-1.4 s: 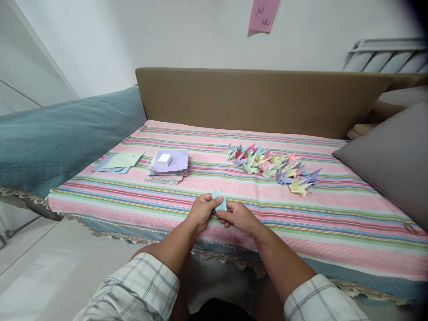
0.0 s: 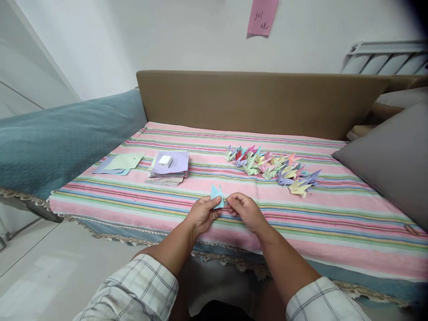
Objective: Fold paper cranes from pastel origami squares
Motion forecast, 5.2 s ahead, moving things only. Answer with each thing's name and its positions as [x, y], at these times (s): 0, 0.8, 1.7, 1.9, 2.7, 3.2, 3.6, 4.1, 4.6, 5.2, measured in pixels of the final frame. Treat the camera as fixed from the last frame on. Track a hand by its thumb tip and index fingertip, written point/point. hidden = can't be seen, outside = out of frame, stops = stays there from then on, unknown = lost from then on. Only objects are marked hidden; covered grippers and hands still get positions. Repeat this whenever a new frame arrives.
light blue paper crane: [217, 197] [225, 205] [225, 204] [225, 204] [219, 200] [218, 198] [218, 198] [221, 200] [218, 194] [225, 194]
left hand: [224, 198]/[223, 201] [230, 208]/[228, 212] [233, 211]/[228, 213] [232, 208]/[230, 208] [227, 202]/[224, 206] [226, 201]/[222, 205] [226, 200]/[223, 206] [229, 205]/[225, 208] [225, 199]/[219, 192] [223, 198]/[215, 195]

